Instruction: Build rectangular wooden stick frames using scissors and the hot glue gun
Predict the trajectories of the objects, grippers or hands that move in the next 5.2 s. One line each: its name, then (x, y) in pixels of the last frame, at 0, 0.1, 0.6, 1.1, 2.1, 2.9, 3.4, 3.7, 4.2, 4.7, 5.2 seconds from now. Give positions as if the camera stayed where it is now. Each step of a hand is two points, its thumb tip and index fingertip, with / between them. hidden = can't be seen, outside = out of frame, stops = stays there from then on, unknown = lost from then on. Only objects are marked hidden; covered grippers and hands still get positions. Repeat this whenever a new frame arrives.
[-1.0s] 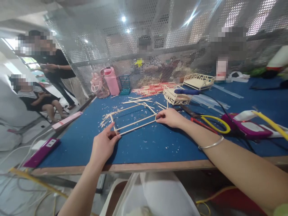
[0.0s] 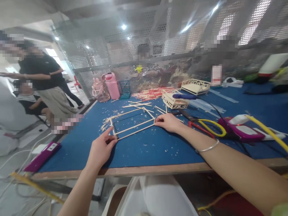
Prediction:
long wooden stick: (135, 132) (135, 131) (136, 130) (136, 131) (135, 131) (134, 132) (135, 132) (151, 126) (129, 164) (124, 156) (148, 131)
scissors with red and yellow handles: (198, 122) (198, 122) (198, 122) (198, 122) (198, 122) (198, 122) (198, 122) (198, 122) (198, 122) (193, 123) (177, 147)
left hand: (116, 138)/(114, 127) (116, 138)/(114, 127) (116, 141)/(112, 127) (116, 139)/(111, 126) (116, 137)/(112, 127) (115, 138)/(111, 127) (116, 137)/(110, 126) (107, 141)/(101, 130) (167, 154)/(169, 160) (149, 140)/(150, 152) (147, 131)/(153, 136)
right hand: (154, 124)/(155, 126) (154, 123)/(155, 125) (154, 125)/(158, 127) (154, 126)/(158, 128) (154, 124)/(154, 126) (153, 124)/(153, 126) (154, 124)/(155, 126) (172, 120)/(175, 126) (174, 153)/(166, 157) (199, 128)/(195, 120) (179, 154)/(164, 137)

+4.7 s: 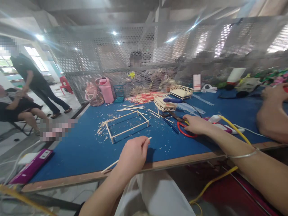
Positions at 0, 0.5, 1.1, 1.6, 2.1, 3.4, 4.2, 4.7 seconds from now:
long wooden stick: (125, 156) (146, 131) (151, 136) (129, 151) (126, 151) (158, 125) (144, 112) (150, 115)
scissors with red and yellow handles: (182, 123) (171, 142) (170, 145) (167, 126) (165, 125) stops
blue-handled cutting pliers: hidden (174, 119) (174, 119) (174, 119) (169, 112) (160, 89) (156, 107) (156, 110)
left hand: (147, 139)/(148, 151) (145, 131)/(150, 136) (151, 136)/(155, 148) (145, 133)/(149, 141) (143, 136)/(146, 147) (157, 124)/(159, 136) (144, 112)/(148, 119) (148, 117)/(150, 128)
right hand: (187, 127)/(184, 121) (172, 149)/(159, 136) (167, 151)/(165, 144) (164, 127)/(174, 132) (177, 117)/(175, 120) (169, 132)/(150, 114) (164, 130)/(152, 117) (165, 134)/(152, 120)

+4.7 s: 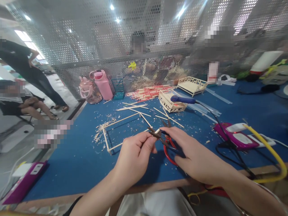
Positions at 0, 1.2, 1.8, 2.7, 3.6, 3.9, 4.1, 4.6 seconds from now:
rectangular wooden stick frame: (126, 130) (126, 130) (126, 130) (126, 130) (139, 114) (138, 117) (138, 118) (138, 122)
long wooden stick: (155, 133) (154, 135) (135, 164) (141, 155) (144, 114) (152, 97) (148, 103) (136, 129)
blue-handled cutting pliers: (166, 138) (167, 140) (181, 128) (194, 129) stops
left hand: (153, 137)/(156, 152) (156, 136)/(157, 151) (147, 136)/(151, 148) (138, 155)/(141, 149) (121, 126)/(117, 122) (118, 127)/(116, 122) (117, 128)/(115, 123) (112, 130)/(115, 125)
right hand: (175, 154)/(157, 133) (173, 151)/(168, 151) (185, 137)/(181, 131) (156, 150)/(154, 155) (163, 117)/(161, 119) (159, 118)/(161, 118) (160, 119)/(161, 121) (155, 124)/(153, 125)

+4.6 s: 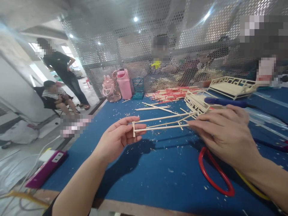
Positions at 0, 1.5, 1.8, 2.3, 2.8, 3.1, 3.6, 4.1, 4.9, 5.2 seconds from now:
rectangular wooden stick frame: (164, 121) (163, 115) (163, 118) (163, 125) (164, 120) (164, 121) (162, 121) (164, 119) (162, 120) (160, 121)
long wooden stick: (162, 128) (164, 122) (163, 125) (164, 132) (165, 131) (165, 130) (163, 129) (164, 128) (164, 131) (165, 133)
left hand: (135, 125)/(138, 119) (142, 121)/(133, 116) (142, 124)/(134, 119) (138, 131)/(128, 124) (138, 130)/(134, 131) (142, 137)/(134, 130) (137, 131)/(128, 125) (139, 134)/(132, 134) (142, 134)/(132, 124) (148, 138)/(138, 127)
right hand: (192, 124)/(188, 126) (193, 120)/(198, 119) (194, 119)/(197, 121) (194, 125)/(199, 120) (193, 122)/(201, 117) (192, 122)/(198, 116) (194, 122)/(194, 111) (193, 120)/(202, 113) (193, 127)/(189, 115) (189, 125)/(185, 115)

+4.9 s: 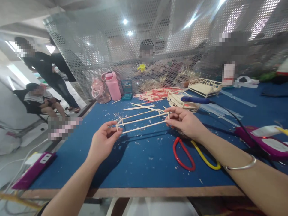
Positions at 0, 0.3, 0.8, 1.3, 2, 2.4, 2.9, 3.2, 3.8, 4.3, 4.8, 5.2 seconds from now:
rectangular wooden stick frame: (142, 118) (140, 119) (138, 118) (145, 113) (144, 119) (149, 126) (139, 123) (139, 124) (142, 128) (143, 126) stops
long wooden stick: (144, 127) (145, 129) (140, 123) (147, 117) (147, 112) (163, 83) (173, 82) (146, 146) (145, 141) (143, 142) (144, 142) (143, 140)
scissors with red and yellow handles: (186, 142) (186, 142) (190, 137) (186, 136) stops
left hand: (124, 131)/(118, 123) (129, 133)/(123, 126) (127, 130)/(120, 124) (132, 119)/(126, 115) (119, 117)/(123, 117) (116, 114)/(120, 116) (110, 115)/(119, 114) (112, 116)/(117, 120) (122, 140)/(122, 136) (123, 140)/(124, 140) stops
right hand: (165, 122)/(164, 113) (163, 121)/(162, 113) (188, 150)/(184, 138) (169, 103)/(166, 100) (173, 114)/(166, 115) (184, 102)/(179, 105) (183, 101)/(182, 104) (167, 136)/(163, 140) (164, 134)/(160, 137) (163, 134)/(161, 137) (163, 135)/(163, 137) (175, 134)/(174, 132)

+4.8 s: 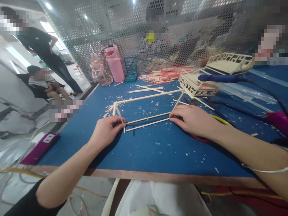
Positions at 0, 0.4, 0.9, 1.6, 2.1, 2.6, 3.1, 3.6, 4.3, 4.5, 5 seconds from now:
rectangular wooden stick frame: (148, 108) (146, 106) (146, 105) (144, 104) (144, 105) (148, 108) (149, 107) (145, 107) (147, 107) (151, 111) (149, 114)
long wooden stick: (148, 125) (148, 123) (148, 123) (152, 121) (152, 121) (150, 125) (150, 124) (149, 121) (148, 118) stops
left hand: (126, 123)/(127, 124) (126, 122)/(125, 123) (126, 122)/(124, 121) (146, 122)/(146, 126) (147, 121)/(147, 124) (120, 132)/(119, 133) (125, 129)/(128, 130) (128, 127)/(127, 129) (125, 127)/(120, 125) (124, 129)/(120, 124) (124, 127)/(124, 128)
right hand: (171, 118)/(169, 121) (187, 117)/(185, 115) (188, 110)/(182, 111) (181, 115)/(175, 116) (178, 117)/(175, 118) (174, 118)/(171, 120) (173, 117)/(172, 121) (186, 111)/(176, 114) (192, 110)/(186, 115) (181, 114)/(178, 118) (179, 114)/(177, 121)

